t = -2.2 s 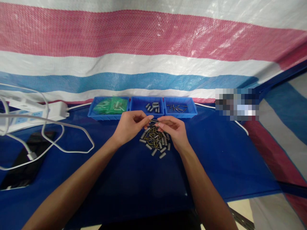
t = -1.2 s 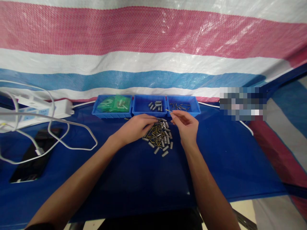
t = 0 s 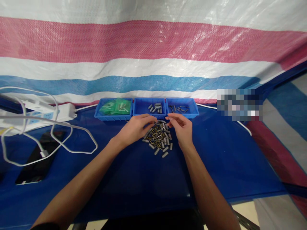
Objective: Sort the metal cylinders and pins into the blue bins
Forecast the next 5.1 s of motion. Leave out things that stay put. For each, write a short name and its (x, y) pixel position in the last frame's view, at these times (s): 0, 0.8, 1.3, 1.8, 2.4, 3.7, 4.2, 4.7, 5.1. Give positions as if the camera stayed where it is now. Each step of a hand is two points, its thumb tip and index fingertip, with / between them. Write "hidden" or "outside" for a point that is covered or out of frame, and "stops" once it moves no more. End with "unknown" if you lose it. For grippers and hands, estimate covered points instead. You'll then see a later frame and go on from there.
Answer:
left hand: (154, 124)/(158, 123) (156, 117)/(155, 115) (158, 119)/(155, 115) (159, 121)/(157, 117) (152, 128)/(156, 127) (154, 125)/(159, 124) (157, 123)/(160, 120) (156, 121)/(156, 118) (155, 120)/(157, 119)
right hand: (169, 118)/(168, 116) (165, 120)/(164, 117) (162, 123)/(162, 117) (161, 123)/(161, 120) (175, 114)/(175, 110) (173, 117)/(171, 114) (168, 118)/(166, 116) (161, 125)/(160, 118) (163, 121)/(163, 119)

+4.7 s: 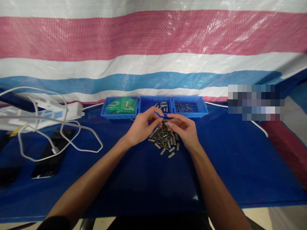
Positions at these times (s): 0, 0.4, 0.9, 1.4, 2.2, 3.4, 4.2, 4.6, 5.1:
thin metal pin: (133, 119) (133, 119) (133, 119) (133, 119) hidden (164, 119) (165, 121) (174, 115) hidden
left hand: (162, 120)/(162, 117) (162, 119)/(164, 118) (141, 125)/(151, 122) (153, 126)/(157, 124) (131, 125)/(134, 125) (159, 119)/(161, 115) (162, 122)/(163, 123) (156, 124)/(161, 123) (154, 126)/(158, 126)
right hand: (168, 124)/(167, 117) (170, 121)/(169, 118) (180, 115)/(180, 109) (175, 117)/(174, 113) (172, 120)/(170, 117) (172, 120)/(170, 117) (167, 123)/(167, 121) (177, 117)/(178, 114) (180, 115)/(180, 112)

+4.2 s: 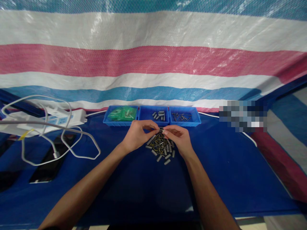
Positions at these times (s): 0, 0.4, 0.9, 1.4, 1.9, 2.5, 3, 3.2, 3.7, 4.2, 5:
thin metal pin: (161, 129) (170, 124) hidden hidden hidden hidden hidden hidden hidden hidden hidden
short silver metal cylinder: hidden hidden hidden (161, 128) (162, 128) (154, 113) hidden hidden hidden hidden hidden
short silver metal cylinder: hidden hidden hidden hidden hidden hidden hidden hidden hidden (160, 125) (154, 116)
left hand: (159, 130)/(160, 131) (154, 131)/(158, 131) (152, 133)/(155, 133) (161, 128)/(159, 127) (162, 131)/(160, 128) (154, 112)/(154, 112) (149, 140)/(154, 138) (148, 142)/(152, 140) (148, 139)/(154, 135) (164, 127)/(161, 122) (157, 116)/(156, 115)
right hand: (164, 131)/(163, 130) (172, 125)/(174, 123) (176, 124)/(176, 121) (164, 132)/(164, 127) (162, 132)/(163, 127) (169, 128)/(168, 125) (175, 126)/(174, 123) (174, 126)/(172, 124) (175, 127)/(172, 126) (171, 128)/(169, 125) (170, 128)/(169, 126)

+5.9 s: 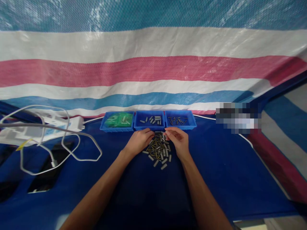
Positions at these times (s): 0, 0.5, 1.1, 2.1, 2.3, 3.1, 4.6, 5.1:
thin metal pin: hidden hidden (155, 134) (169, 127) hidden hidden hidden hidden
left hand: (153, 137)/(154, 137) (150, 137)/(151, 138) (150, 138)/(153, 136) (151, 138)/(152, 138) (150, 137)/(151, 137) (153, 135)/(152, 133) (156, 140)/(159, 141) (155, 139)/(157, 142)
right hand: (166, 133)/(165, 130) (165, 133)/(163, 131) (158, 138)/(157, 135) (172, 129)/(172, 126) (170, 129)/(170, 127) (164, 133)/(163, 130) (168, 131)/(168, 128) (160, 140)/(156, 136)

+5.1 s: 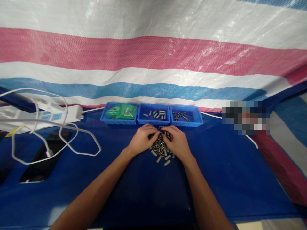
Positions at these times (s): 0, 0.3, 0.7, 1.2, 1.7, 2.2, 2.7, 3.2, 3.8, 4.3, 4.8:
left hand: (159, 133)/(161, 136) (160, 135)/(161, 137) (159, 136)/(161, 137) (155, 134)/(160, 132) (157, 132)/(154, 127) (157, 132)/(154, 125) (158, 132)/(155, 128) (154, 135)/(159, 133) (153, 132)/(157, 129) stops
right hand: (164, 134)/(160, 130) (164, 135)/(158, 131) (164, 134)/(158, 131) (163, 135)/(159, 132) (165, 135)/(160, 128) (161, 134)/(161, 128) (161, 134)/(161, 133) (177, 124)/(179, 118) (175, 124)/(175, 122) (174, 124)/(174, 123) (173, 125)/(172, 124)

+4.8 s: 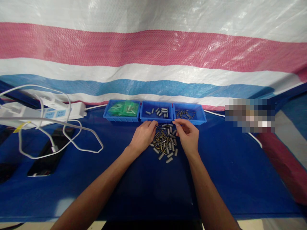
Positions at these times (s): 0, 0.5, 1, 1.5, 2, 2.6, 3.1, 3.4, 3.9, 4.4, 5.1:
thin metal pin: hidden hidden (163, 129) (163, 128) (170, 124) hidden hidden hidden hidden hidden hidden
thin metal pin: hidden hidden hidden hidden hidden hidden (163, 127) (163, 126) (160, 128) (164, 128) (174, 119)
left hand: (154, 129)/(158, 127) (155, 128)/(158, 130) (160, 130)/(162, 132) (161, 129)/(161, 126) (160, 129)/(163, 126) (157, 134)/(164, 131) (161, 129)/(162, 125) (163, 129)/(161, 127) (161, 128)/(156, 126) (163, 131)/(160, 128) (159, 131)/(161, 130)
right hand: (176, 123)/(175, 122) (175, 124)/(173, 122) (165, 132)/(164, 127) (167, 130)/(166, 127) (172, 126)/(172, 123) (180, 121)/(182, 117) (176, 123)/(175, 121) (171, 125)/(170, 123) (162, 133)/(163, 129) (167, 129)/(167, 127) (177, 122)/(178, 120)

